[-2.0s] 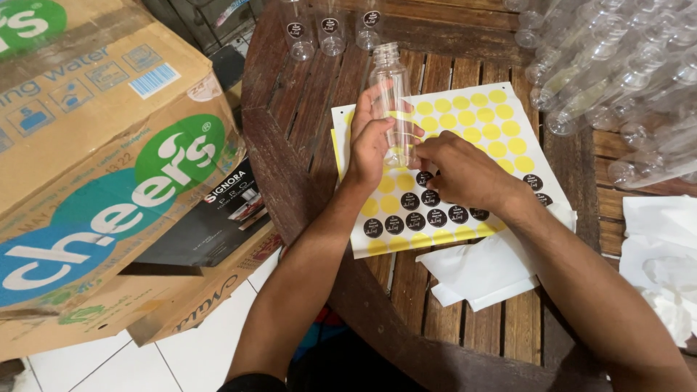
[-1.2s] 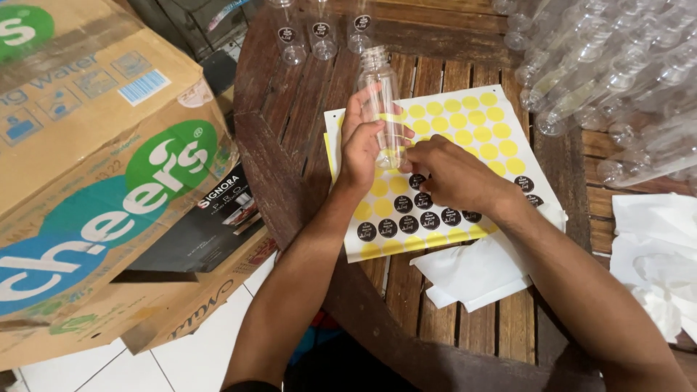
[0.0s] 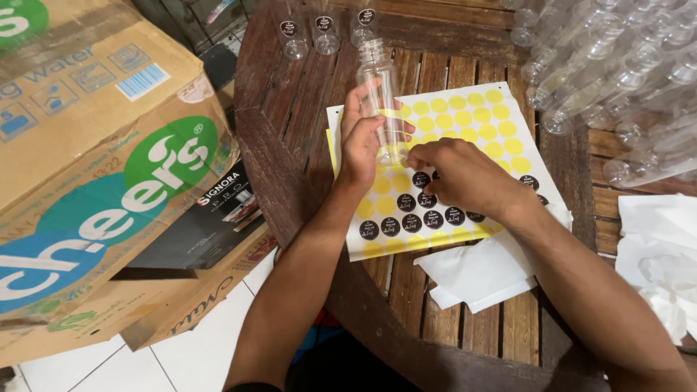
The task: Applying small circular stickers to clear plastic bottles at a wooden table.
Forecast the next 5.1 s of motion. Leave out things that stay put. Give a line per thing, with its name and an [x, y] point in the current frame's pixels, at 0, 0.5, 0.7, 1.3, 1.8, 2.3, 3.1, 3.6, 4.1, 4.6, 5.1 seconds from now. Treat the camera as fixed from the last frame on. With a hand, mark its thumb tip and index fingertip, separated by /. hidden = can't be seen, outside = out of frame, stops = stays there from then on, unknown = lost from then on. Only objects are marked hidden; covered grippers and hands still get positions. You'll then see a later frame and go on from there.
clear plastic bottle: [381, 103] [380, 103] [381, 102] [381, 107] [391, 142] [381, 138] [385, 131] [324, 137] [310, 138] [309, 136] [313, 129]
sticker sheet with yellow and black circles: [438, 168] [438, 168] [438, 168] [438, 168] [438, 168] [438, 167] [441, 157] [449, 154] [446, 152] [449, 151] [464, 151]
left hand: [380, 120]/[378, 82] [379, 119]/[375, 82] [379, 118]/[375, 82] [381, 113]/[380, 91] [412, 145]/[398, 138] [400, 141]/[389, 134] [400, 143]/[390, 127] [338, 135]/[315, 123] [335, 148]/[303, 125] [334, 156]/[271, 122] [382, 198]/[388, 165]
right hand: [430, 192]/[420, 176] [429, 192]/[420, 173] [431, 192]/[420, 173] [440, 178]/[428, 160] [435, 138]/[444, 108] [404, 112]/[415, 98] [414, 110]/[440, 106] [436, 101]/[434, 95] [438, 100]/[449, 99] [443, 100]/[460, 96] [464, 98]/[466, 86]

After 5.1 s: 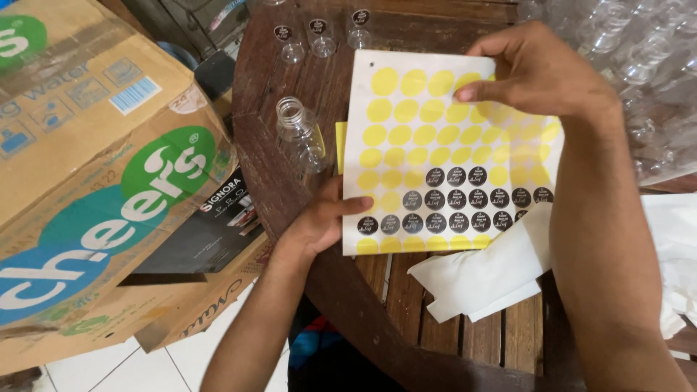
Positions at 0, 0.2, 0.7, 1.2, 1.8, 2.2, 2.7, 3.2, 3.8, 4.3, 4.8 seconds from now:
sticker sheet with yellow and black circles: [455, 156] [454, 157] [456, 167] [449, 174] [449, 173] [450, 173] stops
round black sticker: [435, 176] [435, 176] [435, 176] [444, 185] [451, 187] [453, 185] [465, 174] [456, 164] [440, 178] [440, 183] [445, 136]
left hand: [372, 205]/[381, 170] [385, 183]/[395, 169] [380, 171]/[401, 174] [389, 187]/[410, 175] [392, 183]/[411, 182] [392, 186]/[410, 183] [389, 182]/[398, 176] [385, 204]/[339, 154] [433, 192]/[427, 187] [435, 183]/[429, 182] [436, 139]/[430, 139]
right hand: [455, 100]/[458, 88] [440, 97]/[447, 82] [444, 197]/[437, 178] [436, 209]/[445, 185] [454, 206]/[460, 194] [461, 201]/[461, 195] [467, 183]/[474, 177] [467, 170]/[480, 172] [451, 198]/[458, 210] [449, 184]/[459, 174] [451, 135]/[450, 135]

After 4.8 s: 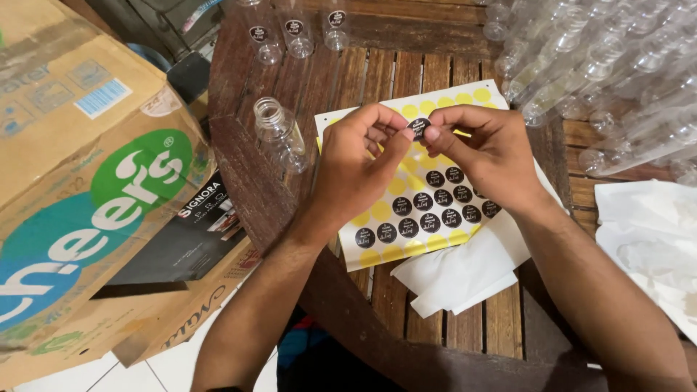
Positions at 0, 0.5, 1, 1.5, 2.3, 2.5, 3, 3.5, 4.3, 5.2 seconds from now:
clear plastic bottle: [281, 135] [281, 135] [281, 135] [274, 114] [383, 112] [388, 115] [391, 116] [391, 119] stops
round black sticker: [419, 128] [414, 135] [413, 139] [401, 156] [404, 148] [400, 148] [399, 143] [396, 145] stops
left hand: [411, 132]/[405, 133] [402, 136]/[399, 134] [279, 154]/[207, 130] [287, 137]/[279, 111] [380, 131]/[380, 98] [380, 136]/[385, 101] [380, 137]/[390, 103] [379, 138]/[390, 103] [377, 141]/[389, 103] [372, 142]/[388, 105]
right hand: [425, 128]/[425, 129] [426, 136]/[420, 135] [428, 143]/[423, 141] [412, 157]/[404, 157] [417, 151]/[409, 153] [413, 152]/[406, 155] [411, 149]/[406, 151] [409, 149]/[405, 151] stops

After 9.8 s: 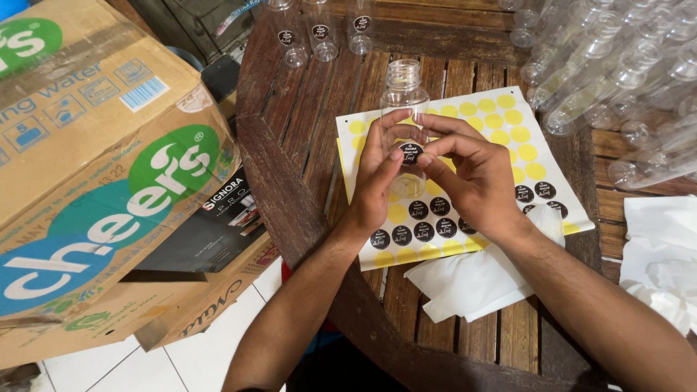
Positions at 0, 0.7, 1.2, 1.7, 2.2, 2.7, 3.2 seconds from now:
clear plastic bottle: [405, 128] [404, 129] [404, 130] [405, 132] [416, 136] [412, 138] [411, 69]
left hand: [396, 152]/[403, 113] [403, 157]/[406, 115] [402, 156]/[404, 118] [405, 159]/[409, 119] [411, 165]/[419, 121] [388, 152]/[413, 120] [369, 131]/[366, 101]
right hand: [420, 158]/[418, 160] [418, 156]/[416, 159] [415, 160]/[415, 162] [415, 165]/[417, 166] [413, 164]/[446, 159] [435, 145]/[435, 142] [410, 75]/[424, 31]

